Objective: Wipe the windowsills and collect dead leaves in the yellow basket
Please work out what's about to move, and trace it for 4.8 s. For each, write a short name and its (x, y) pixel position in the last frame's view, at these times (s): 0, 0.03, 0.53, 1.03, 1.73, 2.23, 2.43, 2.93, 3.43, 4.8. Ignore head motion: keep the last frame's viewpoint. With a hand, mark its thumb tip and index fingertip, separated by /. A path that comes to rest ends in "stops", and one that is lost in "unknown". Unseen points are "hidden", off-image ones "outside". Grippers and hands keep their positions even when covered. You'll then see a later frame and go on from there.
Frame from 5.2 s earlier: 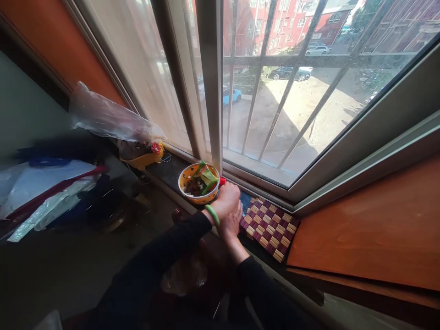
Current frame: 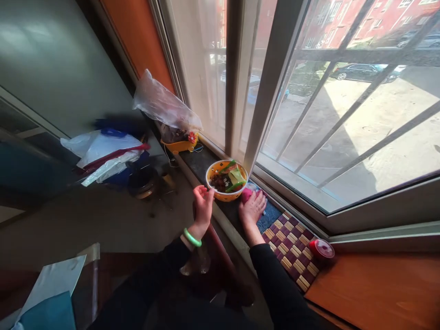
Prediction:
yellow dotted basket with leaves: (226, 180) (226, 180) (220, 177) (161, 194) (174, 197) (177, 198) (173, 196) (181, 190) (181, 189) (190, 190)
small white oval object: hidden hidden hidden (214, 175) (213, 176) (235, 186) (247, 190) (269, 208) (272, 211) (272, 211)
pink cloth: (247, 194) (247, 195) (248, 195) (228, 197) (220, 197) (220, 197) (220, 197) (220, 197) (217, 187) (221, 177)
grey-white rag: hidden hidden hidden (236, 187) (235, 182) (235, 179) (235, 179) (235, 179) (229, 178) (225, 180)
left hand: (212, 188)/(206, 187) (213, 187)/(206, 186) (212, 189)/(211, 184) (161, 210)/(156, 206) (178, 208)/(174, 204) (179, 207)/(175, 204) (178, 207)/(176, 202) (182, 202)/(180, 198) (182, 203)/(180, 198) (191, 201)/(189, 195)
right hand: (243, 200)/(255, 191) (243, 200)/(255, 191) (246, 199)/(255, 192) (224, 204)/(240, 194) (213, 177)/(213, 172) unknown

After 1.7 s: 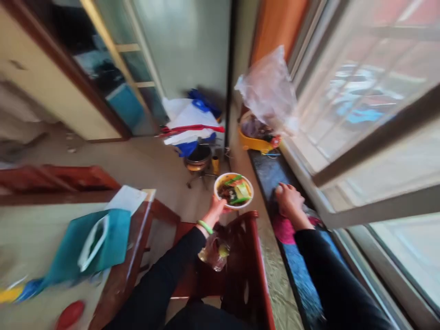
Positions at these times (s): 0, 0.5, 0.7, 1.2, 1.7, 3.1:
yellow dotted basket with leaves: (233, 191) (235, 193) (232, 190) (243, 188) (243, 188) (247, 190)
small white oval object: (279, 190) (309, 219) (326, 236) (349, 278) (357, 289) (357, 289)
pink cloth: (287, 229) (287, 229) (287, 229) (287, 229) (287, 210) (296, 200)
grey-white rag: (293, 206) (294, 202) (294, 202) (294, 202) (287, 196) (280, 195)
left hand: (230, 201)/(227, 195) (230, 202)/(226, 195) (229, 200)/(229, 194) (234, 198)/(235, 193) (235, 199)/(234, 193) (240, 200)/(240, 192)

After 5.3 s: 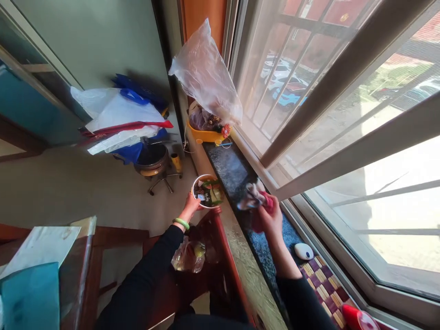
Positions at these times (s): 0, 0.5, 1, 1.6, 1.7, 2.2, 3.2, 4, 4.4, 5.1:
yellow dotted basket with leaves: hidden (206, 191) (208, 190) (206, 187) (205, 187) (205, 184) hidden (202, 191) (200, 191) (219, 161)
pink cloth: (262, 209) (227, 185) (262, 208) (221, 164) (213, 167) (241, 172) (249, 185) (269, 177) (260, 169) (269, 181)
grey-white rag: (252, 195) (220, 177) (252, 202) (213, 162) (203, 167) (232, 171) (238, 183) (249, 173) (240, 163) (246, 172)
right hand: (253, 207)/(256, 199) (223, 187)/(223, 182) (254, 212)/(258, 204) (220, 169)/(219, 163) (210, 174)/(208, 169) (236, 178)/(238, 172) (238, 189)/(240, 183) (253, 181)/(250, 177) (243, 167)/(243, 163) (250, 178)/(249, 173)

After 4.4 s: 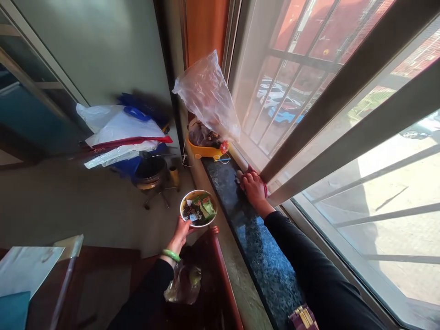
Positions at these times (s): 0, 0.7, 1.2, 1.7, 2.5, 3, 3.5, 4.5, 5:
yellow dotted basket with leaves: (198, 208) (218, 178) (227, 163) stops
pink cloth: (260, 185) (269, 198) (269, 201) (269, 200) (296, 233) (294, 232) (293, 231) (270, 195) (260, 180)
grey-white rag: (240, 179) (246, 188) (246, 191) (253, 201) (267, 220) hidden hidden hidden hidden
sliding window screen: (316, 96) (316, 96) (316, 96) (316, 96) outside (390, 141) stops
left hand: (193, 223)/(191, 214) (208, 190)/(205, 185) (223, 179)/(221, 176) (249, 180)/(249, 172) (256, 185)/(255, 175) (313, 269)/(325, 273) (284, 224)/(289, 218) (251, 189)/(247, 178) (251, 189)/(244, 177)
right hand: (243, 182)/(242, 179) (250, 194)/(249, 190) (250, 196)/(248, 191) (250, 195)/(247, 190) (270, 224)/(269, 221) unknown

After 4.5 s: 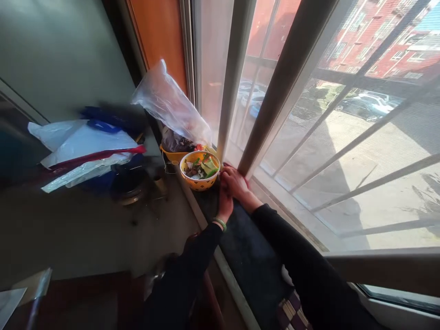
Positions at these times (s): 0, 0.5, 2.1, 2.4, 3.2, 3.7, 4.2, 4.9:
pink cloth: (265, 200) (244, 179) (266, 198) (310, 259) (247, 178) (313, 259) (318, 264) (358, 324)

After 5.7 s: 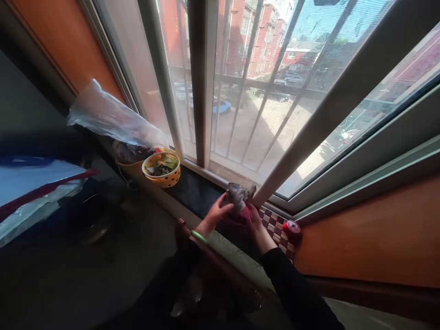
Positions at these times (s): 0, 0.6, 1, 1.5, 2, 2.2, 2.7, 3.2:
pink cloth: (245, 214) (228, 213) (232, 214) (245, 214) stops
grey-white rag: (237, 196) (227, 198) (227, 197) (222, 186) (228, 189) (231, 192) (266, 184) (230, 202)
left hand: (229, 202)/(225, 192) (212, 199)/(210, 186) (221, 197)/(221, 198) (215, 181)/(213, 179) (230, 191)/(226, 184) (234, 186)/(228, 181) (268, 181)/(268, 180) (225, 189)/(222, 188)
right hand: (236, 196)/(231, 195) (237, 201)/(230, 200) (230, 209)/(233, 198) (230, 202)/(233, 190) (238, 186)/(236, 183) (268, 193)/(273, 188) (272, 193)/(272, 188) (250, 217)/(257, 209)

